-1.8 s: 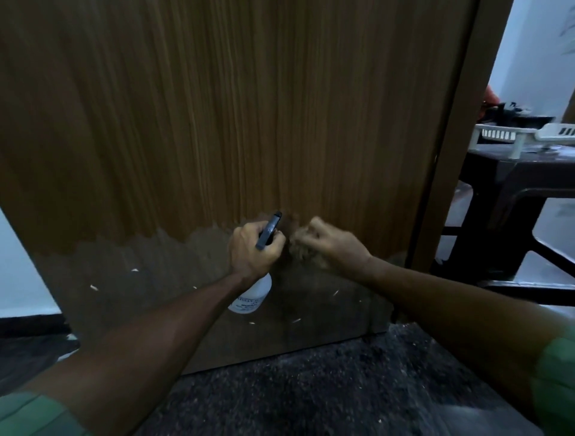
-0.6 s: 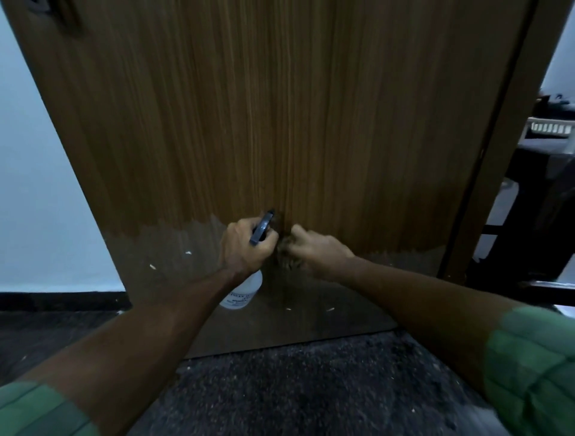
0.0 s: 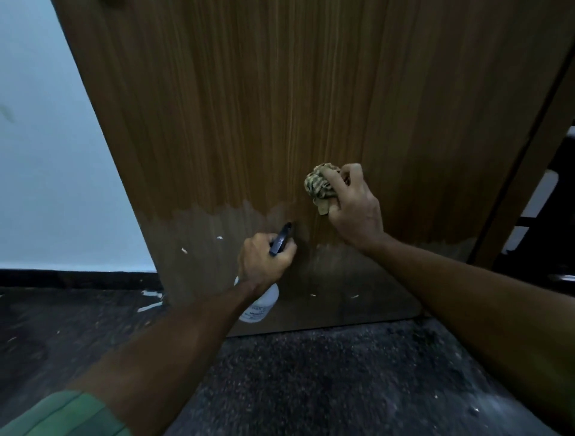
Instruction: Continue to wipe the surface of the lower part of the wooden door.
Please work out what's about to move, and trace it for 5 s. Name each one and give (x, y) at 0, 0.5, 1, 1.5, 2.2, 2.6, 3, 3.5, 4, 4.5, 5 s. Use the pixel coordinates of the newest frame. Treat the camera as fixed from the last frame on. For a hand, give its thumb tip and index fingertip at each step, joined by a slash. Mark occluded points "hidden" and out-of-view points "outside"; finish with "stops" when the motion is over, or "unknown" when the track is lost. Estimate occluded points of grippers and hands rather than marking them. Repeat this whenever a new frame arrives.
white spray bottle with black nozzle: (264, 283) (232, 271) (228, 292) (175, 296) (140, 300) (132, 308) (110, 316) (88, 323) (108, 349) (106, 338) (121, 331)
crumpled patterned cloth: (323, 185) (289, 180) (252, 195) (225, 208) (180, 216) (175, 227) (166, 252) (157, 275) (154, 249) (167, 290) (181, 292)
left hand: (289, 242)/(274, 260) (262, 226)/(248, 242) (253, 244)/(234, 261) (205, 250)/(187, 268) (173, 253)/(156, 265) (166, 263)/(150, 273) (147, 268)/(130, 287) (126, 272)/(104, 293) (149, 307)/(127, 320) (142, 291)/(122, 310) (153, 286)/(134, 304)
right hand: (333, 198)/(329, 169) (300, 196)/(297, 172) (268, 207)/(263, 184) (240, 218)/(230, 197) (193, 227)/(181, 202) (188, 238)/(172, 215) (181, 258)/(159, 247) (173, 278)/(153, 268) (172, 260)/(156, 241) (179, 301)/(166, 291) (195, 291)/(183, 279)

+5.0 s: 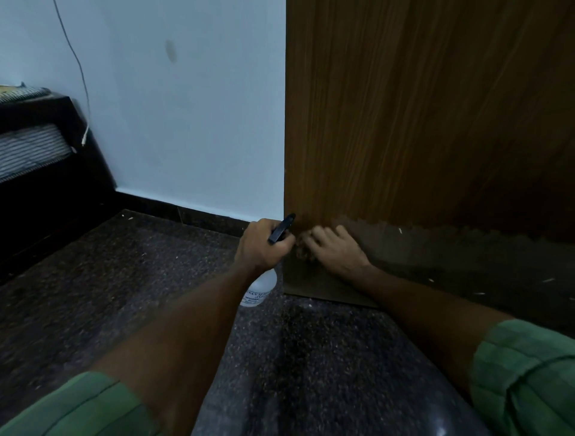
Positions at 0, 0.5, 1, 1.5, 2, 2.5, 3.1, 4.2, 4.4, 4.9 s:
white spray bottle with black nozzle: (263, 269) (284, 267) (304, 290) (310, 276) (342, 270) (369, 268) (400, 275) (456, 281) (482, 281) (481, 280)
crumpled patterned cloth: (305, 246) (320, 227) (353, 216) (343, 265) (382, 270) (399, 261) (448, 231) (474, 274) (525, 238) (558, 232)
left hand: (292, 234)/(278, 246) (312, 230)/(302, 244) (336, 263)/(318, 270) (338, 247)/(325, 258) (372, 240)/(365, 251) (402, 239)/(390, 250) (428, 248)/(421, 257) (499, 260)/(485, 267) (520, 256)/(509, 265) (525, 254)/(506, 263)
right hand: (318, 248)/(308, 234) (333, 246)/(325, 218) (362, 231)/(358, 200) (350, 265)/(342, 257) (392, 268)/(383, 262) (416, 266)/(403, 254) (463, 243)/(456, 221) (485, 280)/(475, 266) (530, 251)/(534, 230) (563, 249)/outside

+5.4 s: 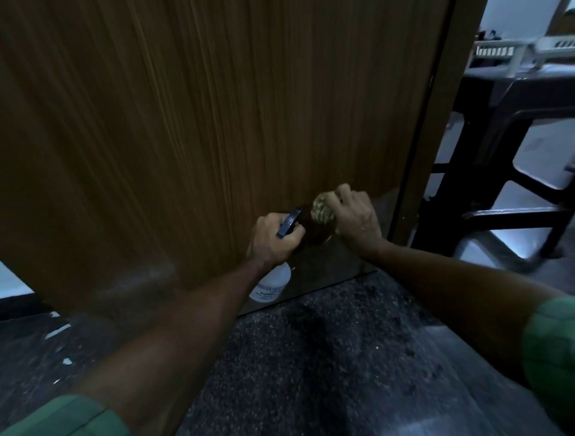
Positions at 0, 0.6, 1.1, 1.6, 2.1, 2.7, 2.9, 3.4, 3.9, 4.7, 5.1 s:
white spray bottle with black nozzle: (274, 263) (306, 258) (333, 253) (352, 251) (337, 278) (337, 280) (329, 280) (310, 285) (286, 295) (258, 308) (242, 322)
crumpled patterned cloth: (323, 210) (354, 241) (372, 233) (392, 200) (386, 219) (370, 241) (352, 250) (337, 246) (318, 258) (292, 255) (278, 262)
left hand: (299, 228)/(291, 240) (325, 223)/(319, 236) (353, 220)/(346, 232) (373, 219)/(364, 230) (374, 251)/(363, 258) (358, 257)/(348, 264) (348, 257)/(342, 264) (328, 258)/(321, 266) (305, 266)/(295, 275) (278, 276)/(268, 285) (264, 287)/(254, 298)
right hand: (333, 221)/(330, 196) (363, 241)/(353, 225) (384, 238)/(376, 220) (396, 215)/(401, 195) (396, 230)/(394, 212) (367, 249)/(376, 239) (355, 258)/(347, 248) (341, 255)/(332, 240) (329, 264)/(319, 247) (307, 264)/(293, 247) (295, 271)/(277, 256)

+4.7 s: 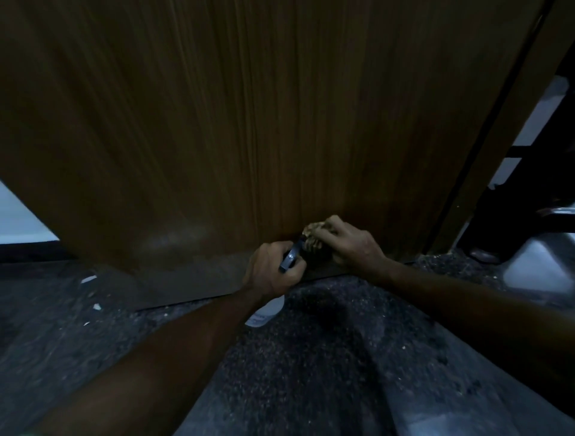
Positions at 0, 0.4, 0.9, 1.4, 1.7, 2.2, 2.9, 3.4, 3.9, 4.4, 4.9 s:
white spray bottle with black nozzle: (270, 291) (252, 304) (229, 318) (194, 324) (178, 322) (132, 359) (105, 355) (73, 364) (45, 381) (30, 387) (45, 396)
crumpled patterned cloth: (314, 238) (298, 244) (270, 252) (258, 267) (209, 254) (197, 261) (181, 297) (144, 289) (95, 281) (113, 307) (109, 310)
left hand: (296, 259)/(284, 268) (279, 270)/(267, 280) (259, 281)/(244, 292) (229, 284)/(213, 296) (210, 279)/(197, 292) (175, 309)/(152, 324) (144, 304)/(121, 322) (111, 309)/(90, 324) (84, 320)/(64, 337) (70, 325)/(45, 344) (92, 335)/(78, 344)
right hand: (330, 249)/(317, 230) (315, 256)/(298, 238) (290, 261)/(266, 243) (274, 277)/(257, 258) (231, 266)/(219, 249) (221, 265)/(206, 251) (187, 296)/(183, 289) (162, 294)/(144, 280) (121, 285)/(106, 272) (131, 311)/(108, 300) (123, 306)/(102, 297)

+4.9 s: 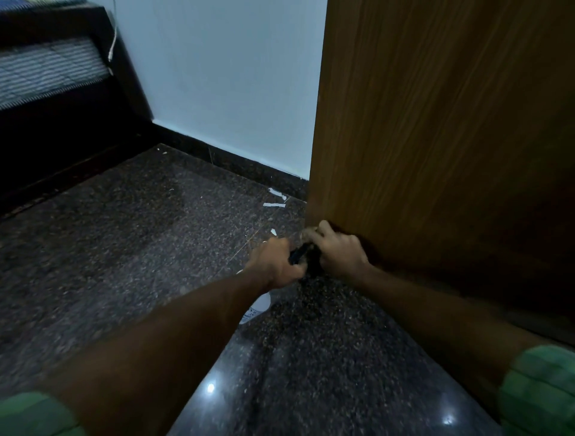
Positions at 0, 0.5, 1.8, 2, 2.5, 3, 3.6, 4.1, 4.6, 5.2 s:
white spray bottle with black nozzle: (263, 290) (263, 285) (379, 279) (388, 278) (404, 281) (393, 275) (442, 291) (501, 305) (562, 320) outside
crumpled patterned cloth: (311, 245) (303, 254) (402, 291) (420, 298) (446, 309) (461, 313) (478, 318) (510, 329) (543, 341) hidden
left hand: (307, 262)/(291, 263) (295, 256)/(283, 263) (423, 256)/(407, 264) (435, 254)/(420, 263) (450, 255)/(433, 266) (443, 252)/(429, 262) (496, 267)/(477, 275) (561, 281)/(535, 291) outside outside
right hand: (322, 248)/(309, 231) (311, 255)/(308, 253) (477, 293)/(488, 305) (425, 297)/(424, 289) (461, 312)/(459, 306) (405, 279)/(388, 262) (497, 320)/(493, 315) (572, 341)/(564, 337) (553, 343)/(534, 323) outside

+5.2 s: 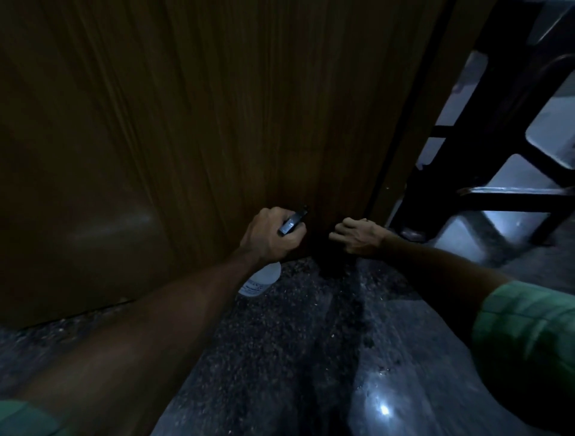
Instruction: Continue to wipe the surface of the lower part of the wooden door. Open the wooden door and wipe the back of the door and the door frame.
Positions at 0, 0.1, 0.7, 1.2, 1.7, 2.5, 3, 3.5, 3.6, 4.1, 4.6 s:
white spray bottle with black nozzle: (266, 261) (270, 259) (268, 257) (218, 251) (25, 6) hidden hidden hidden hidden hidden hidden
crumpled patterned cloth: hidden hidden hidden (273, 243) (211, 102) hidden hidden hidden hidden hidden hidden
left hand: (299, 225)/(284, 236) (304, 224)/(288, 235) (303, 216)/(290, 231) (251, 202)/(234, 222) outside unknown
right hand: (350, 239)/(349, 240) (360, 236)/(358, 234) (327, 252)/(313, 243) (287, 248)/(276, 238) (226, 105)/(223, 66) unknown

